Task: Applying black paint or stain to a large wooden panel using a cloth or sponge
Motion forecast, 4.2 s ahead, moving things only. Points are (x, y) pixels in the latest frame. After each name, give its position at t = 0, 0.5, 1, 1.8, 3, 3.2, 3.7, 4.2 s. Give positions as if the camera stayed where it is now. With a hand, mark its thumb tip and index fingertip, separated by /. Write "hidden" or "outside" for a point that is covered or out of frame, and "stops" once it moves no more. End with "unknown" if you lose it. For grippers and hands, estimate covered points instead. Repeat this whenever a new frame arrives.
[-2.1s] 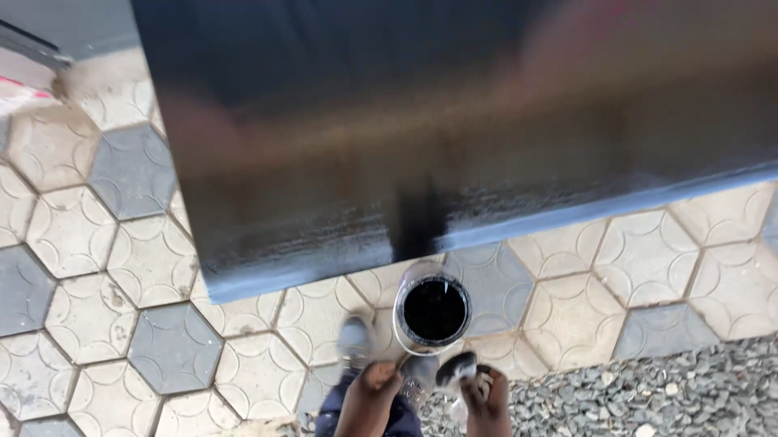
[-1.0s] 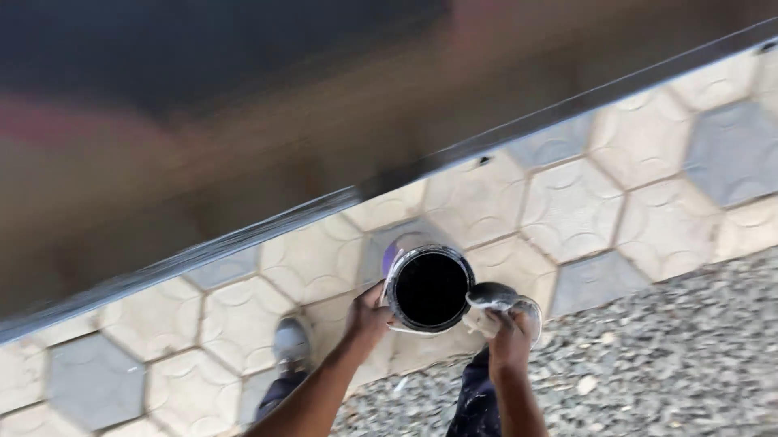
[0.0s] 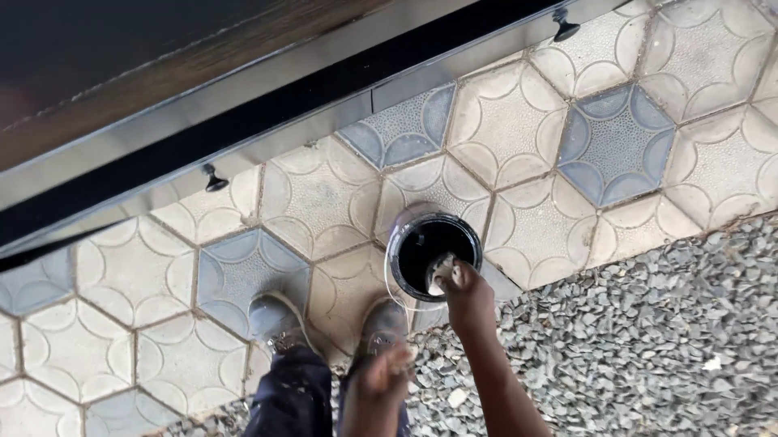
paint-stained white cloth pad: (442, 273) (433, 243) (436, 258) (430, 246) (433, 265) (434, 275) (441, 274) (409, 51)
left hand: (404, 367)/(405, 338) (397, 339)/(397, 313) (394, 330)/(393, 312) (394, 329)/(398, 313) (389, 325)/(394, 313) (384, 322)/(390, 310) (357, 321)/(374, 318) (282, 396)/(296, 412)
right hand: (445, 277)/(449, 266) (432, 235)/(430, 252) (446, 250)/(437, 250) (426, 245)/(430, 250) (433, 248)/(437, 257) (429, 253)/(433, 258) (444, 287)/(442, 258) (405, 26)/outside

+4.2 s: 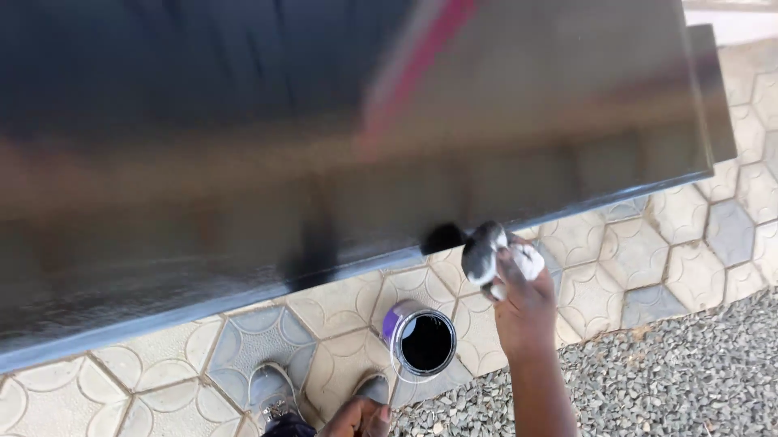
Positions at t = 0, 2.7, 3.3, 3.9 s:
paint-stained white cloth pad: (496, 257) (286, 248) (660, 165) (600, 166)
right hand: (502, 256)/(509, 244) (272, 288)/(270, 245) (672, 170)/(671, 155) (608, 155)/(614, 155)

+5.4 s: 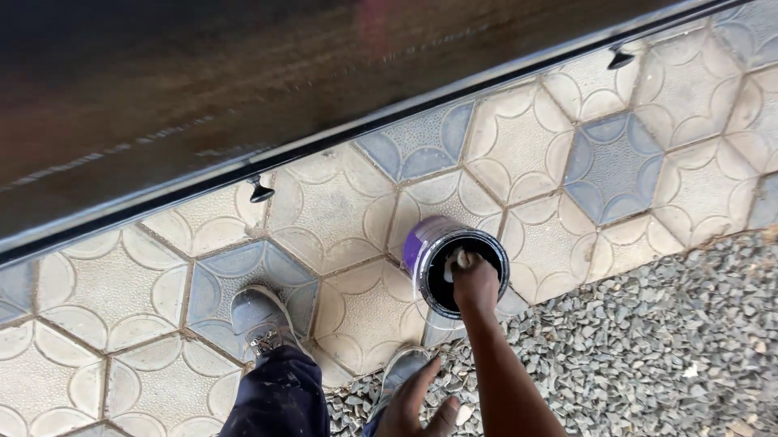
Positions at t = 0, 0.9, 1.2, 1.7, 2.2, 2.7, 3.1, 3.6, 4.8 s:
paint-stained white cloth pad: (458, 262) (455, 282) (458, 283) (466, 288) outside outside outside outside outside
right hand: (459, 261)/(460, 273) (460, 271)/(454, 273) (461, 261)/(458, 269) (458, 275)/(457, 276) outside outside outside outside outside

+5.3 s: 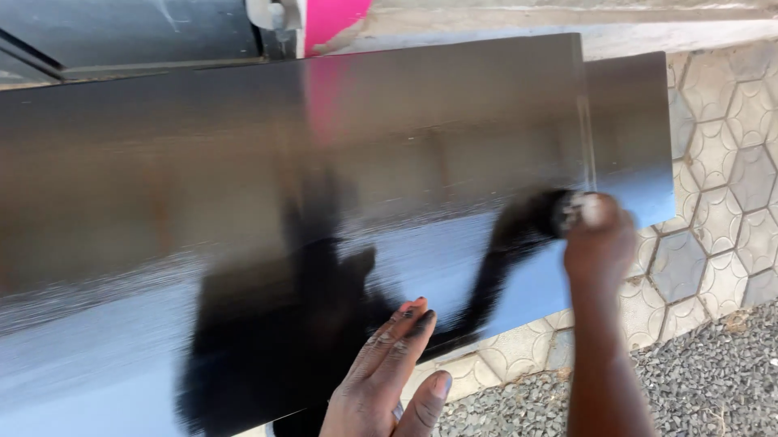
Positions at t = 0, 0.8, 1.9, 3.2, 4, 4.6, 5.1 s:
paint-stained white cloth pad: (577, 212) (118, 318) (630, 176) (611, 335) (586, 132) (549, 43) (141, 236)
left hand: (441, 383)/(428, 316) outside (594, 351)/(574, 309) (638, 366)/(607, 330) (655, 272)/(610, 235) (543, 283)/(513, 242) unknown
right hand: (586, 218)/(587, 205) (111, 316)/(129, 299) (625, 179)/(628, 168) (611, 320)/(599, 316) (585, 114)/(593, 119) (556, 21)/(562, 17) (162, 218)/(150, 199)

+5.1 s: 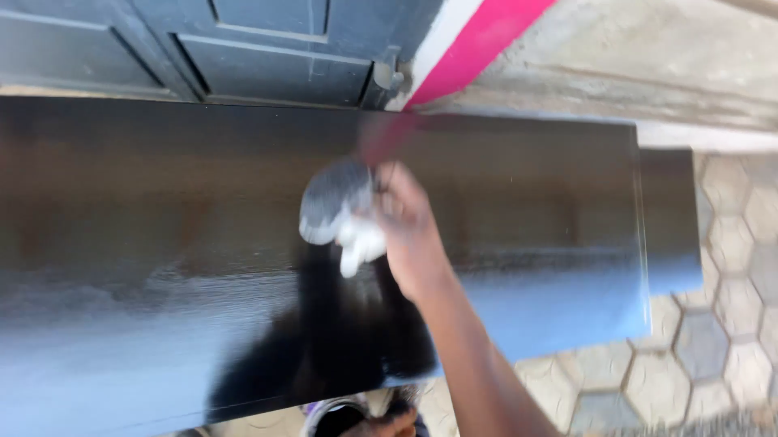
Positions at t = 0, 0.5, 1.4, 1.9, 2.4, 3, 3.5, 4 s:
paint-stained white cloth pad: (343, 212) outside (344, 414) (349, 434) (343, 428) (349, 421) (345, 436) outside
right hand: (361, 202)/(357, 187) outside (349, 419)/(334, 424) (359, 424)/(355, 423) (354, 415)/(349, 430) (358, 411)/(349, 421) (347, 418)/(348, 420) (351, 416)/(350, 423)

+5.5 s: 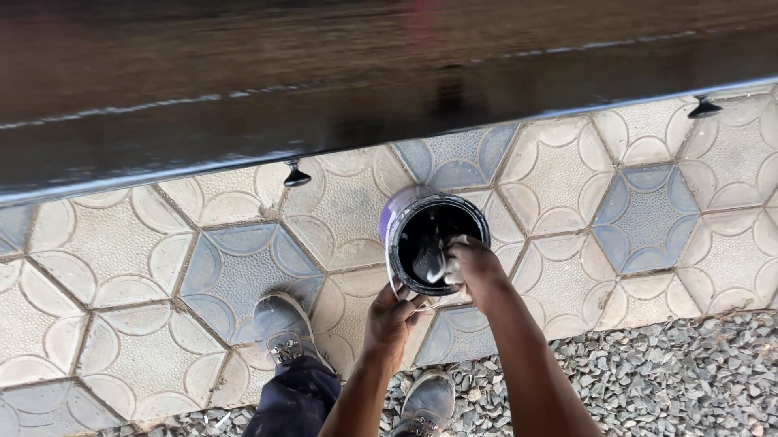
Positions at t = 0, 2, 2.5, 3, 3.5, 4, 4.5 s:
paint-stained white cloth pad: (440, 260) outside outside outside hidden outside outside
left hand: (417, 305)/(410, 271) outside (701, 112)/(710, 47) (753, 120)/(754, 65) (432, 136)/(473, 29) outside unknown
right hand: (452, 251)/(441, 245) outside outside outside unknown

